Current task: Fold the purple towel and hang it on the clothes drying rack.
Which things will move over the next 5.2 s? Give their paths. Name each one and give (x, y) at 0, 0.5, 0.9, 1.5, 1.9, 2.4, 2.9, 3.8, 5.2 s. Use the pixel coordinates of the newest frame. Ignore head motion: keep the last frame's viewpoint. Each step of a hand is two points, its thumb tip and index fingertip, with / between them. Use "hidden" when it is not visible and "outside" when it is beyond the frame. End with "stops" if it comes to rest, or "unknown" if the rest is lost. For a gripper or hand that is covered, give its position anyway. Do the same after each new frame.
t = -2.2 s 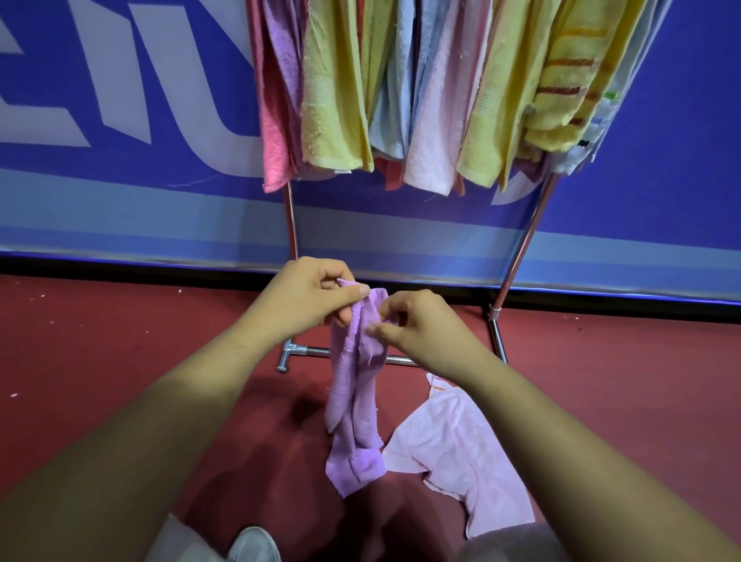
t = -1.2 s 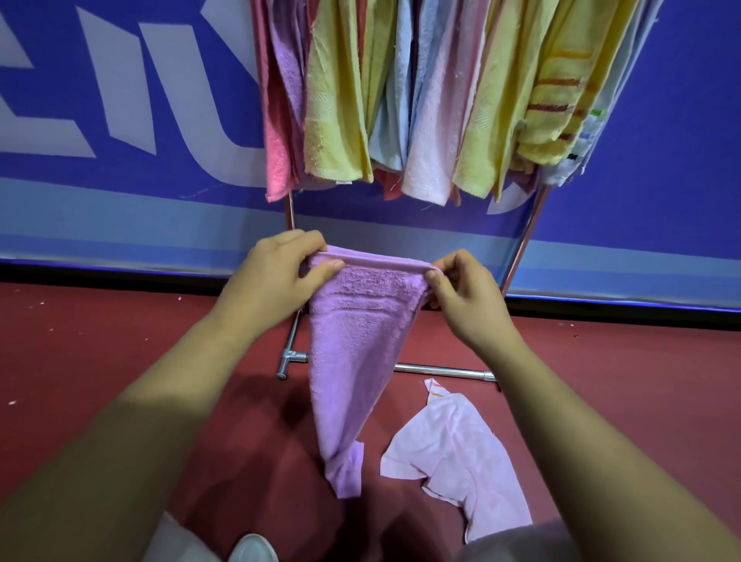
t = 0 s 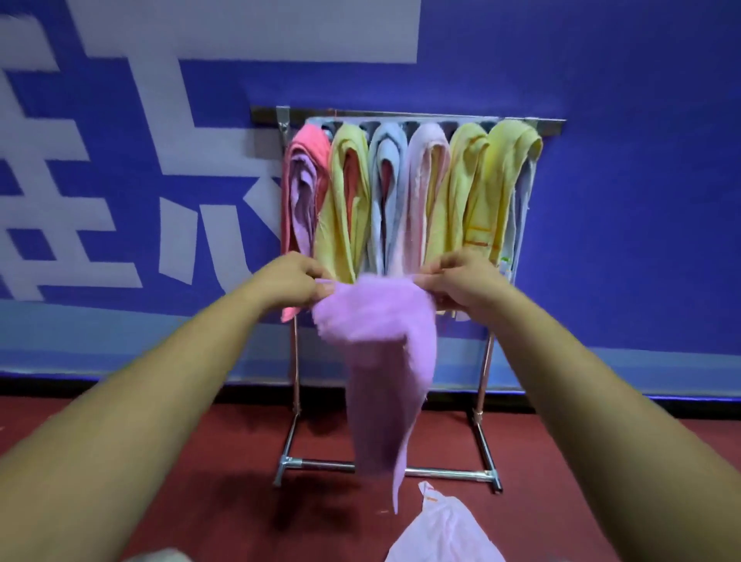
purple towel: (382, 365) (378, 365) (411, 380) (393, 377) (361, 385) (385, 371) (380, 371) (399, 351) (394, 200)
left hand: (332, 284)/(336, 290) (338, 234)/(342, 240) (371, 280)/(390, 271) (408, 223)/(407, 225) (404, 217)/(396, 225) (387, 224)/(381, 233) (398, 222)/(396, 222) (389, 363)/(389, 352) (386, 160)/(393, 170)
right hand: (415, 278)/(416, 278) (442, 227)/(445, 227) (444, 232)/(443, 232) (426, 232)/(425, 221) (395, 239)/(393, 237) (421, 231)/(429, 230) (402, 231)/(403, 218) (493, 192)/(498, 199) (420, 168)/(431, 169)

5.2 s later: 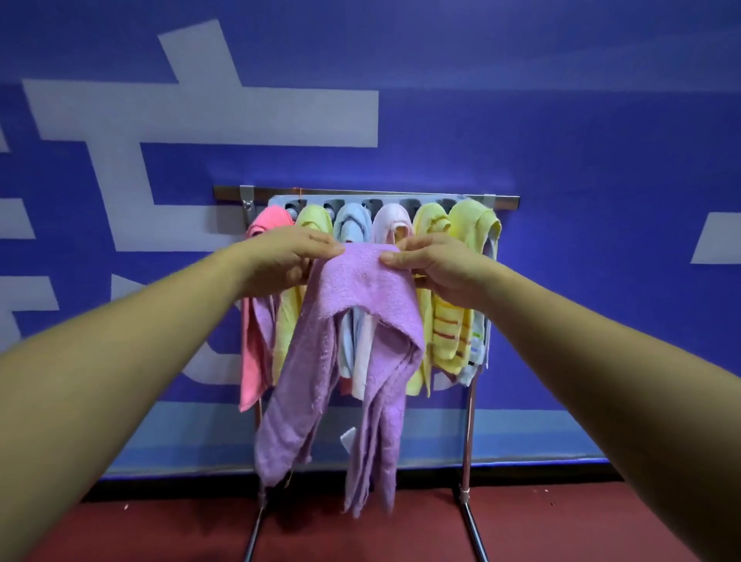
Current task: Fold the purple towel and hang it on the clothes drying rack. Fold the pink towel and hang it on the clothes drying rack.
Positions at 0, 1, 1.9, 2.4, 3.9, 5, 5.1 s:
purple towel: (353, 295) (351, 293) (350, 295) (353, 292) hidden (351, 318) (351, 318)
pink towel with stripes: hidden hidden hidden hidden outside (368, 535) (358, 546)
left hand: (344, 255)/(351, 265) (334, 217)/(336, 212) (349, 212)/(357, 218) (349, 262)/(339, 256) outside (336, 463)/(339, 464) (331, 478)/(333, 481)
right hand: (379, 263)/(389, 264) (371, 210)/(367, 213) (358, 211)/(349, 224) (367, 243)/(359, 272) outside (395, 475)/(408, 479) (391, 488)/(402, 487)

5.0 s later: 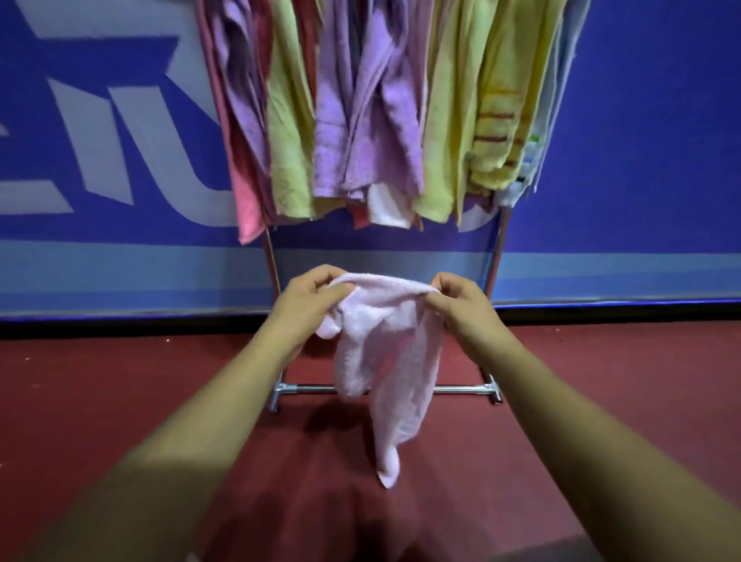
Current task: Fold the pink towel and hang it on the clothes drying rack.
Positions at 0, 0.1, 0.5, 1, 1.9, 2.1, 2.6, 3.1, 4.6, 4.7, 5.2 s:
pink towel with stripes: (391, 353) (381, 361) (351, 427) (342, 425) (353, 406) (352, 415) (347, 420) (364, 406) (370, 275) (378, 276) (414, 333)
left hand: (351, 288)/(356, 289) (346, 302)/(349, 304) (347, 334)/(348, 325) (342, 317)/(334, 317) (316, 317)/(315, 307) (333, 344)/(348, 319) (346, 323)/(338, 334) (313, 331)/(303, 334) (285, 1)/(293, 5) (288, 3)/(291, 17) (393, 106)/(436, 112)
right hand: (421, 300)/(437, 304) (418, 311)/(431, 310) (364, 335)/(364, 351) (344, 339)/(349, 347) (427, 295)/(427, 293) (424, 313)/(401, 309) (371, 334)/(363, 339) (410, 308)/(408, 314) outside/(508, 8) outside/(513, 12) (501, 43)/(510, 56)

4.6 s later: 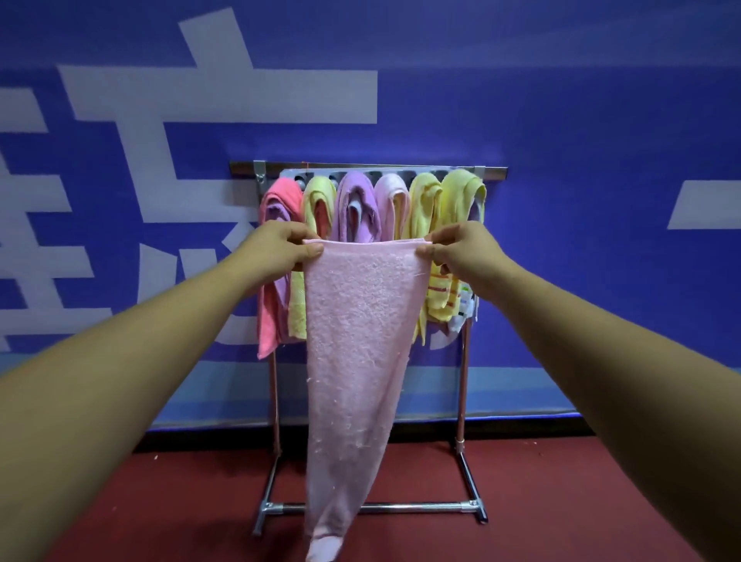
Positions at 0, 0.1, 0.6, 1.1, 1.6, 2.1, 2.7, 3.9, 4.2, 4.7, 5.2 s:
pink towel with stripes: (357, 377) (361, 377) (381, 410) (385, 422) (362, 407) (371, 398) (360, 403) (347, 403) (344, 409) (376, 361) (378, 355)
left hand: (321, 248)/(324, 250) (322, 250)/(323, 255) (366, 299)/(385, 301) (406, 321)/(405, 325) (380, 260)/(375, 265) (359, 279)/(353, 285) (373, 276)/(369, 270) (361, 346)/(365, 339) (373, 346)/(384, 337) (364, 341)/(370, 342) (374, 298)/(378, 305)
right hand: (419, 246)/(420, 249) (419, 244)/(422, 251) (420, 261)/(426, 264) (401, 284)/(402, 281) (387, 262)/(377, 269) (390, 265)/(388, 271) (371, 270)/(369, 267) (440, 346)/(446, 343) (381, 303)/(368, 313) (383, 290)/(390, 297) (391, 286)/(384, 291)

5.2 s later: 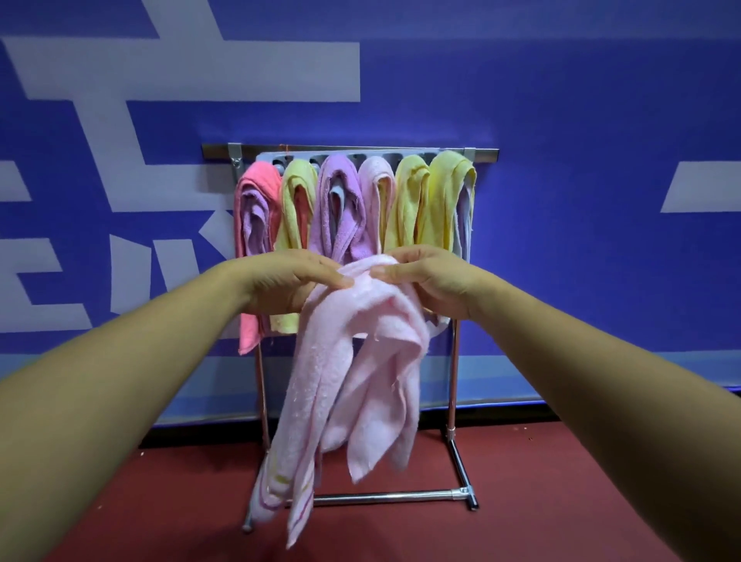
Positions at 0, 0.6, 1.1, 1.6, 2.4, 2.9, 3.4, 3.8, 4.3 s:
pink towel with stripes: (359, 353) (377, 278) (397, 225) (423, 222) (419, 236) (418, 233) (415, 241) stops
left hand: (354, 293)/(359, 300) (368, 227)/(377, 231) (391, 176)/(391, 169) (406, 143)/(404, 137) (421, 157)/(419, 170) (422, 175)/(416, 178) (404, 202)/(400, 192) (406, 220)/(403, 183) (393, 290)/(393, 279)
right hand: (373, 280)/(366, 284) (396, 226)/(387, 231) (417, 169)/(425, 179) (430, 148)/(436, 145) (422, 171)/(430, 183) (422, 183)/(420, 187) (432, 193)/(429, 200) (440, 209)/(432, 209) (432, 272)/(434, 266)

